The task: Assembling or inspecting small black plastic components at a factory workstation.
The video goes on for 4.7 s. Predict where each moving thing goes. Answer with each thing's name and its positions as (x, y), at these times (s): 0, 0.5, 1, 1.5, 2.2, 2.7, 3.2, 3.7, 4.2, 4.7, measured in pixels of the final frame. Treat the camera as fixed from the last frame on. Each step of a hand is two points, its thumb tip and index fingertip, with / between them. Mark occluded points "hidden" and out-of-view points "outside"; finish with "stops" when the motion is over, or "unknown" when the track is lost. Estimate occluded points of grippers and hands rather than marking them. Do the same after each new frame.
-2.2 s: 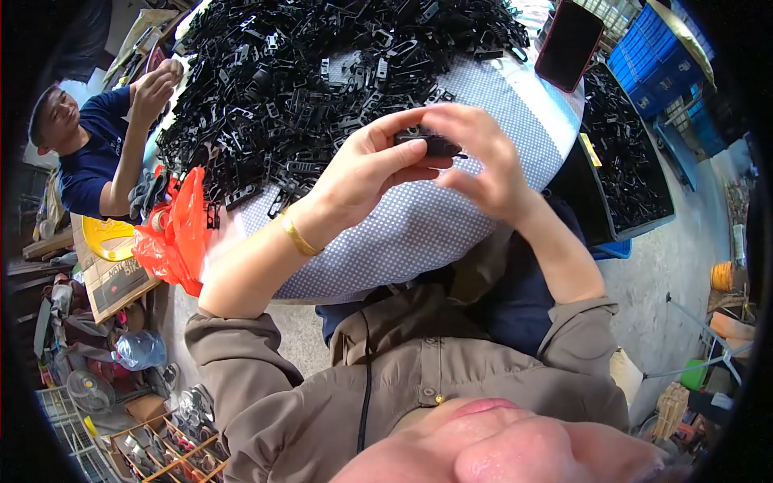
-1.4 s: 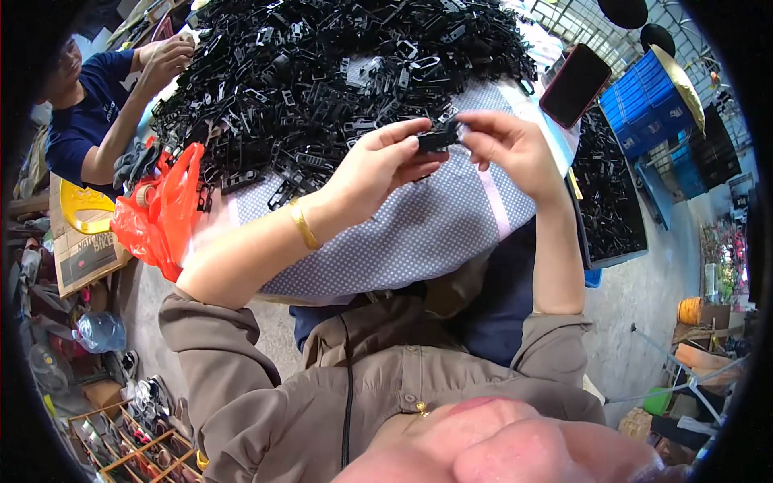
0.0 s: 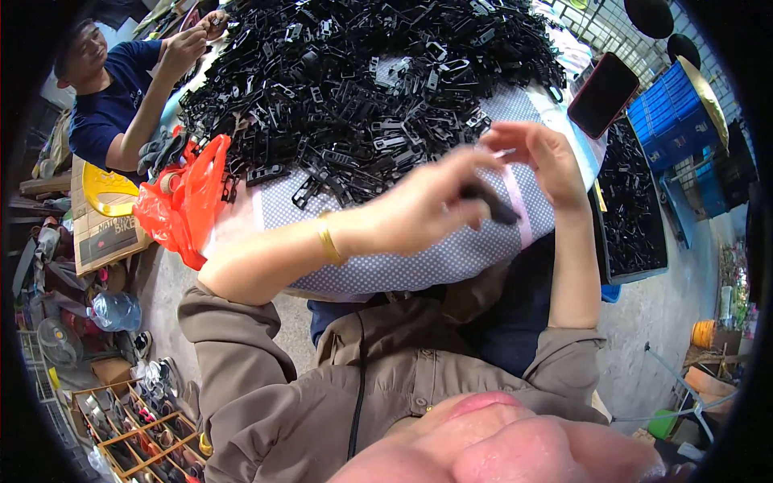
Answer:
black plastic clip body: hidden hidden hidden (417, 97) (443, 143) (479, 216) (476, 209) (474, 198) (468, 173) (456, 171)
slotted black plastic piece: hidden (488, 131) (500, 149) (497, 145) (454, 146) (488, 223) (486, 215) (483, 204) hidden hidden
slotted black plastic piece: hidden hidden hidden hidden hidden hidden (496, 101) (511, 136) (490, 172) (470, 175)
left hand: (472, 216)/(498, 185) (373, 91)/(383, 58) (306, 73)/(307, 59) (399, 91)/(402, 87) (440, 141)/(454, 126) (475, 217)/(491, 199) (475, 207)/(485, 195) (464, 190)/(478, 184) (450, 166)/(468, 157) (464, 176)/(465, 145)
right hand: (513, 136)/(491, 127) (488, 142)/(490, 119) (500, 155)/(504, 147) (503, 158)/(498, 139) (471, 162)/(463, 145) (473, 94)/(469, 81) (504, 104)/(504, 99) (511, 145)/(511, 124) (495, 185)/(486, 151) (478, 190)/(471, 156)

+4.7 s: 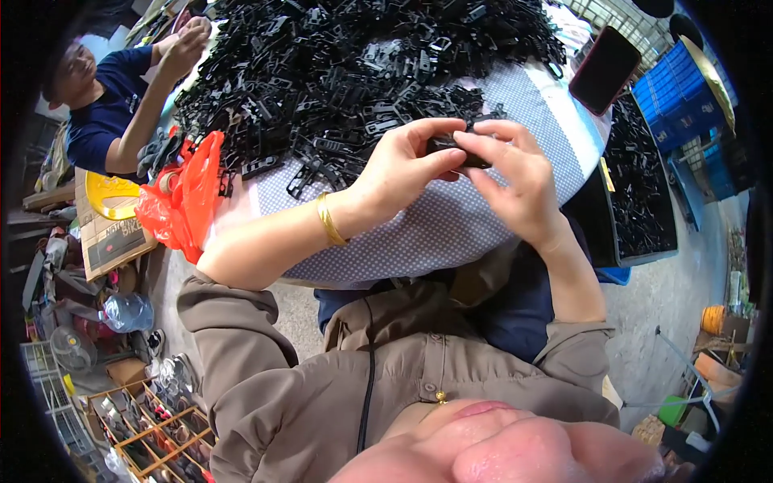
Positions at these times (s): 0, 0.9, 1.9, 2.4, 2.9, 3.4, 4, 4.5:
black plastic clip body: hidden hidden (323, 57) (394, 64) (440, 129) (451, 139) (483, 203) (478, 186)
slotted black plastic piece: hidden (496, 124) (494, 119) (490, 127) (468, 137) (458, 140) (493, 212) (491, 190)
left hand: (462, 156)/(463, 124) (411, 134)/(433, 103) (321, 60)/(318, 46) (393, 79)/(391, 59) (437, 147)/(443, 113) (443, 125)/(463, 122) (480, 203)/(495, 183) (473, 167)/(488, 167)
right hand: (478, 170)/(468, 135) (503, 136)/(502, 111) (503, 128)/(501, 111) (496, 140)/(493, 119) (477, 154)/(477, 131) (475, 155)/(474, 137) (455, 76)/(456, 63) (448, 69)/(461, 52)

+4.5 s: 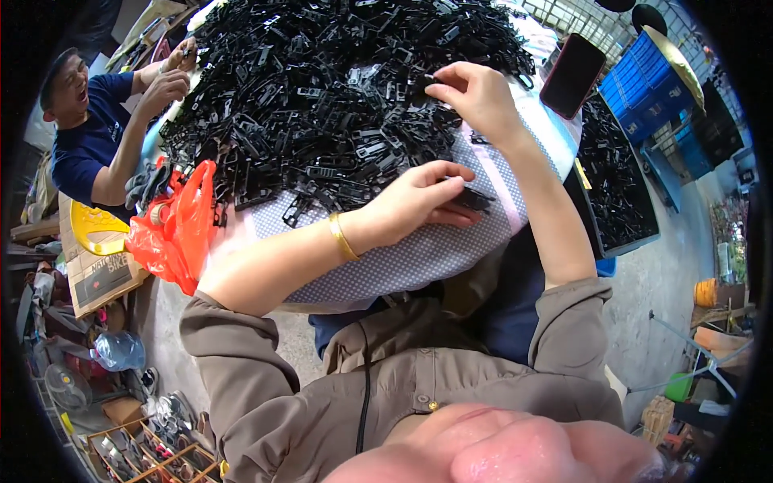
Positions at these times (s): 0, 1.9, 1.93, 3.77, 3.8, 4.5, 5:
black plastic clip body: (466, 198) (443, 149) (443, 149) hidden hidden hidden hidden
slotted black plastic piece: (428, 81) (459, 147) (458, 149) hidden hidden hidden hidden
slotted black plastic piece: hidden hidden hidden (490, 139) (490, 139) (478, 157) (486, 154)
left hand: (461, 181)/(473, 180) (427, 150)/(429, 132) (427, 151)/(429, 132) (341, 89)/(349, 71) (339, 83)/(347, 67) (361, 51)/(365, 45) (375, 70)/(383, 60)
right hand: (430, 91)/(440, 74) (466, 157)/(466, 134) (467, 158)/(467, 134) (492, 145)/(493, 136) (492, 145)/(492, 137) (474, 167)/(476, 147) (481, 158)/(479, 140)

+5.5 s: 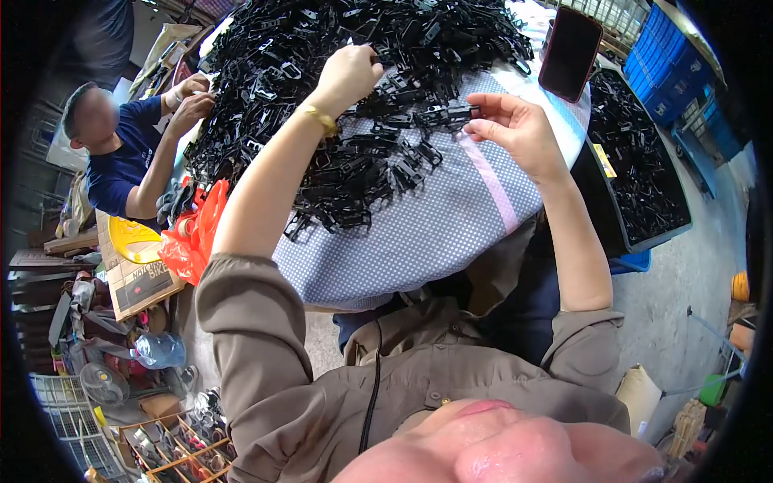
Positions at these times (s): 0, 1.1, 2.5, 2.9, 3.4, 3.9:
black plastic clip body: (376, 59) (424, 137) (442, 163) (431, 148) (437, 156) (421, 158)
slotted black plastic piece: (461, 114) (441, 138) (458, 165) (448, 146) hidden hidden
slotted black plastic piece: hidden hidden hidden (466, 70) (447, 153) (430, 151)
left hand: (378, 64)/(369, 54) (414, 140)/(423, 124) (431, 155)/(444, 142) (407, 139)/(429, 134) (419, 147)/(439, 141) (430, 158)/(435, 137)
right hand: (473, 122)/(468, 101) (458, 146)/(445, 125) (469, 76)/(470, 83) (466, 63)/(476, 62) (458, 132)/(455, 136) (439, 155)/(444, 149)

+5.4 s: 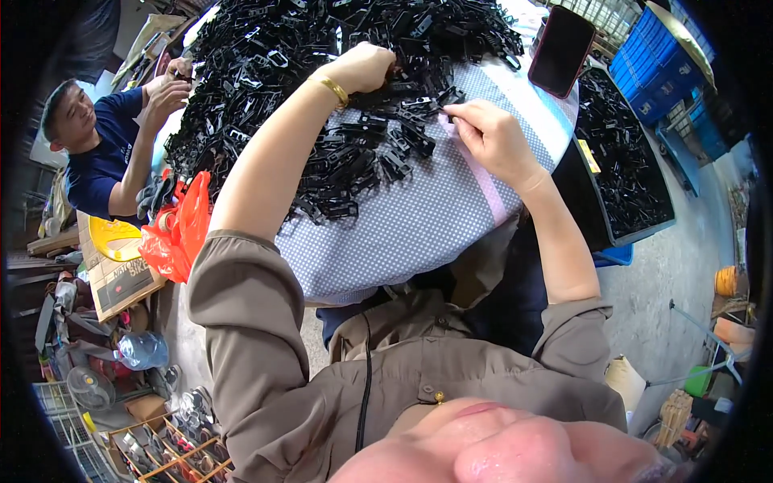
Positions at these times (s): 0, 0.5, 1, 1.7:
black plastic clip body: (394, 72) (381, 84) (405, 137) (414, 144)
slotted black plastic piece: (444, 114) (472, 126) (433, 135) (423, 144)
left hand: (383, 75)/(391, 66) (385, 91)/(392, 67) (417, 151)/(426, 123) (400, 142)/(417, 117)
right hand: (464, 121)/(455, 111) (479, 133)/(472, 114) (445, 146)/(435, 121) (433, 154)/(422, 133)

